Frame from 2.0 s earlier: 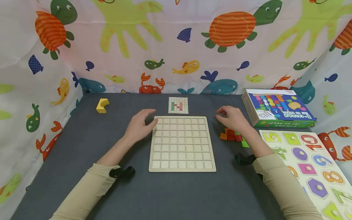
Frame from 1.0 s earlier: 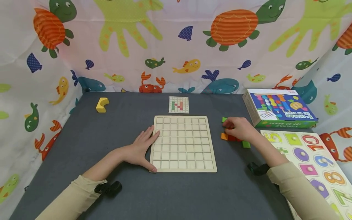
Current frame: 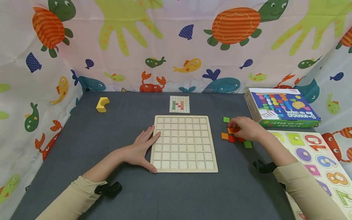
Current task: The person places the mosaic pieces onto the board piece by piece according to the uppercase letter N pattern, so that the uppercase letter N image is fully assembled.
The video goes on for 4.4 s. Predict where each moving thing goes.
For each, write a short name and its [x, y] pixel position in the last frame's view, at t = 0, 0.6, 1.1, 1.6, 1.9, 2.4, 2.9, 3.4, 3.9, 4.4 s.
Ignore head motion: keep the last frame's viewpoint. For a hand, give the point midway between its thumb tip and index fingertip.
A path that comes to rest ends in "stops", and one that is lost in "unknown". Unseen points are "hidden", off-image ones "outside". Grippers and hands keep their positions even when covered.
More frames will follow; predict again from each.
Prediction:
orange square tile: [230, 130] [221, 126] [200, 127] [194, 126] [192, 126] [190, 126] [190, 126] [191, 131] stops
right hand: [231, 131] [222, 126] [203, 129] [196, 128] [194, 129] [193, 128] [193, 128] [194, 133] stops

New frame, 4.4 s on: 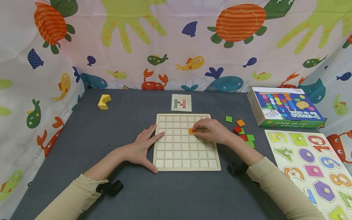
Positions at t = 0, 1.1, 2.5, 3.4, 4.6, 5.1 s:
orange square tile: [240, 123] [238, 122] [193, 138] stops
left hand: [164, 149] [161, 139] [160, 137] [160, 132] [161, 128] [161, 129]
right hand: [195, 133] [238, 122] [196, 140] [200, 139] [228, 136] [226, 135]

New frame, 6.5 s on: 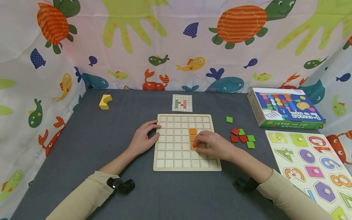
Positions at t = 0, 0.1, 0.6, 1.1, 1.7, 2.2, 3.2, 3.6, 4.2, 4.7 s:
red square tile: [234, 139] [234, 139] [234, 139] [234, 139] [232, 139] [210, 142] [195, 154] stops
right hand: [196, 148] [196, 149] [205, 144] [234, 139] [233, 139] [213, 144] [197, 157] [197, 155] [223, 133] [234, 130]

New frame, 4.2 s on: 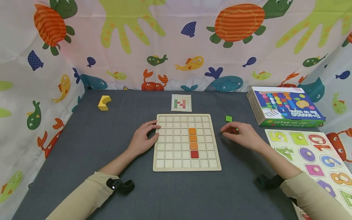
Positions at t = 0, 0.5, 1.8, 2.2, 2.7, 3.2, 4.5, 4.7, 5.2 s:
red square tile: [232, 129] [231, 128] [189, 145] [186, 146] stops
red square tile: [243, 138] [243, 138] [243, 138] [243, 138] [243, 138] [243, 138] [242, 137] [242, 136] [233, 139]
right hand: [223, 133] [233, 129] [192, 147] [189, 148] [188, 148] [201, 143] [239, 137] [237, 137] [233, 139]

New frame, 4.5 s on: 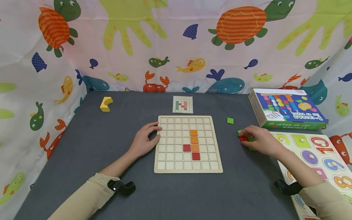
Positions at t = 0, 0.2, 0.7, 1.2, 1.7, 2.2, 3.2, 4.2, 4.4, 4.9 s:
red square tile: [244, 139] [243, 139] [234, 141] [222, 139] [192, 141] [179, 140] stops
green square tile: [230, 120] [230, 120] [230, 120] [230, 120] [230, 120] [230, 120] [230, 120] [230, 120] [230, 121] [220, 121]
right hand: [241, 139] [239, 139] [235, 141] [223, 140] [193, 141] [182, 142] [194, 135] [232, 120] [231, 121] [222, 121]

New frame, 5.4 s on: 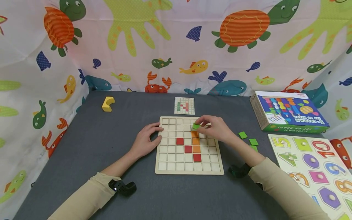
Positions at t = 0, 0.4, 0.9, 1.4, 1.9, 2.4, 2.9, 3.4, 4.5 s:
green square tile: [196, 126] [181, 130] [172, 133] stops
green square tile: [243, 135] [243, 135] [243, 135] [243, 135] [243, 135] [243, 135] [243, 135] [243, 135] [208, 130]
right hand: [197, 127] [182, 131] [175, 135] [174, 135] [179, 133] [204, 133] [235, 131] [243, 134] [210, 131]

